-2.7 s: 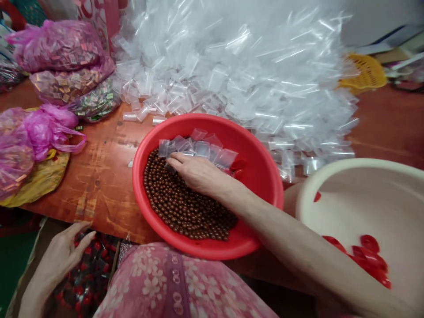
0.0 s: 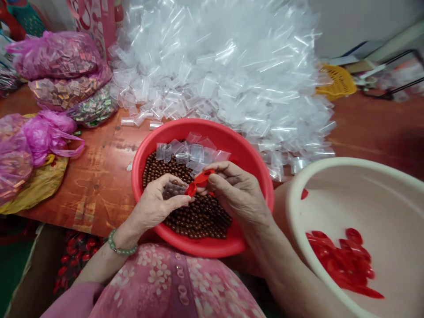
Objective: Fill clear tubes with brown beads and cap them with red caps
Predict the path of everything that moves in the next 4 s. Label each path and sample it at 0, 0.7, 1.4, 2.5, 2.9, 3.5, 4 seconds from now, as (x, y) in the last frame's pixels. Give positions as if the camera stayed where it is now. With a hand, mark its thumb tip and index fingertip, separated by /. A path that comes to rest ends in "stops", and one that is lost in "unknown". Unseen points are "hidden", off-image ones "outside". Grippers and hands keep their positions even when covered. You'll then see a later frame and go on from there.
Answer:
red cap: (202, 179) (193, 205) (206, 171) (190, 173) (192, 168) (175, 178) (173, 177)
left hand: (194, 198)/(187, 189) (194, 197)/(183, 188) (175, 201)/(190, 183) (187, 190)/(191, 185) (188, 191)/(193, 180) (188, 193)/(189, 194) (179, 186)/(182, 192)
right hand: (207, 175)/(204, 171) (194, 206)/(180, 197) (208, 171)/(207, 160) (192, 174)/(186, 169) (192, 171)/(189, 164) (181, 179)/(182, 177) (168, 198)/(170, 169)

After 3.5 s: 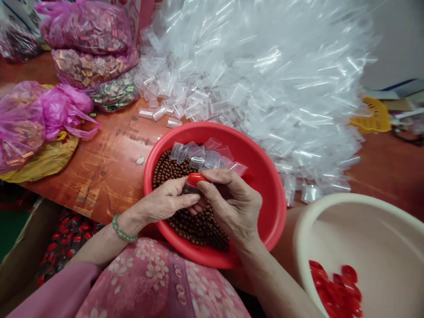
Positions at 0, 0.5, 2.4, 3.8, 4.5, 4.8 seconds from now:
clear plastic tube: hidden hidden (196, 168) (198, 191) (199, 188) (194, 180)
left hand: (211, 198)/(206, 198) (202, 189)/(199, 195) unknown
right hand: (202, 181)/(203, 180) (181, 198)/(193, 168) (200, 180)/(198, 186) (229, 207)/(212, 177) (220, 189)/(219, 189) (217, 189)/(216, 187)

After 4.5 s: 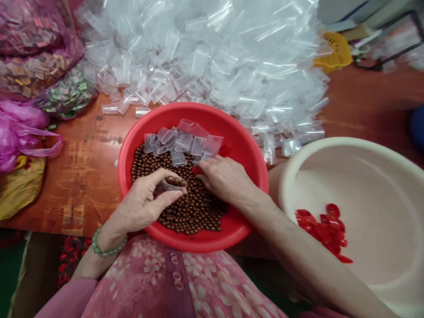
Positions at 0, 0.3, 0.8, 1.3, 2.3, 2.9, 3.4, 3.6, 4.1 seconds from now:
clear plastic tube: (172, 185) (163, 180) (169, 195) (166, 189) (169, 189) (163, 188) (162, 189) (159, 190) hidden
red cap: hidden (195, 171) (177, 177) (194, 187) (180, 184) (165, 178) (163, 181) (162, 182) (161, 177)
left hand: (183, 190)/(184, 185) (180, 188)/(175, 182) (190, 208)/(180, 201) (182, 198)/(179, 191) (182, 197)/(181, 192) (181, 196)/(183, 185) (177, 193)/(177, 190) (176, 191)/(175, 194) (167, 177)/(172, 186)
right hand: (201, 172)/(201, 172) (199, 172)/(198, 170) (179, 183)/(173, 175) (200, 192)/(191, 188) (187, 191)/(175, 190) (173, 182)/(166, 180) (167, 201)/(161, 183) (164, 204)/(156, 184) (181, 180)/(186, 161)

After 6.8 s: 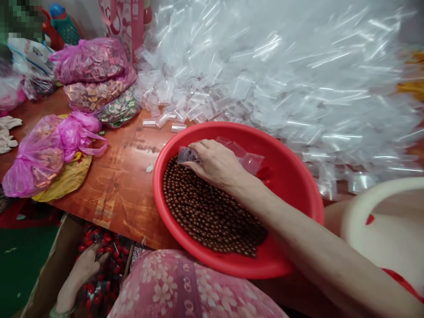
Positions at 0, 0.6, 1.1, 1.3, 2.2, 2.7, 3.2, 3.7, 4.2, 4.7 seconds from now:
clear plastic tube: (188, 155) (192, 174) (195, 190) (197, 196) (209, 208) (205, 202) (199, 195) (203, 197) (197, 196) (205, 193)
right hand: (185, 162)/(189, 152) (184, 159)/(183, 158) (195, 192)/(193, 190) (195, 206)/(189, 190) (212, 212)/(210, 207) (194, 207)/(188, 202) (198, 206)/(187, 189) (206, 209)/(194, 189) (206, 203)/(213, 201) (266, 194)/(257, 190)

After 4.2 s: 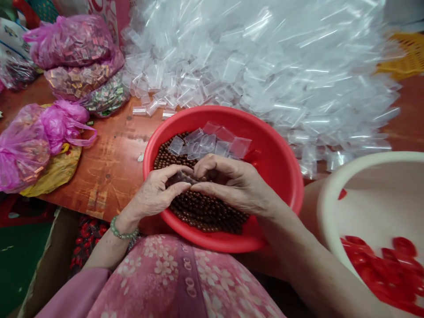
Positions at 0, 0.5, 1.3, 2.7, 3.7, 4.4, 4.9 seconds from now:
clear plastic tube: (184, 179) (190, 174) (194, 181) (193, 183) (191, 177) (186, 181) (118, 235)
red cap: hidden hidden hidden (199, 177) (199, 169) (191, 172) (123, 230)
left hand: (190, 184)/(197, 175) (197, 190)/(203, 179) (201, 187)/(210, 180) (206, 188)/(203, 192) (207, 181)/(206, 182) (210, 182)/(199, 187) (129, 235)/(134, 230)
right hand: (192, 185)/(200, 183) (250, 173)/(242, 170) (231, 179)/(228, 181) (210, 188)/(198, 178) (191, 189)/(191, 159) (180, 193)/(183, 160) (216, 174)/(212, 168)

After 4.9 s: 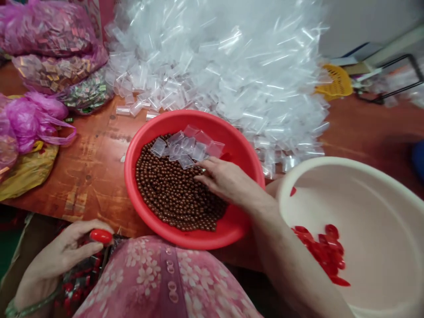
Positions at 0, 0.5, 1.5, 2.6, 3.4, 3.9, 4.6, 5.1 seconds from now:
clear plastic tube: (186, 162) (178, 164) hidden (161, 178) (172, 173) (168, 165) (166, 172) (166, 168)
left hand: (108, 241)/(114, 234) (81, 261)/(90, 252) (141, 178)/(153, 162) (171, 185)/(180, 179) (181, 177)/(185, 174) (176, 177)/(180, 163) (174, 180)/(179, 172) (176, 182)/(181, 165)
right hand: (195, 175)/(191, 170) (181, 171)/(176, 163) (169, 191)/(157, 183) (172, 184)/(172, 185) (211, 181)/(208, 177) (199, 193)/(194, 200) (181, 159)/(183, 156) (182, 158)/(181, 156)

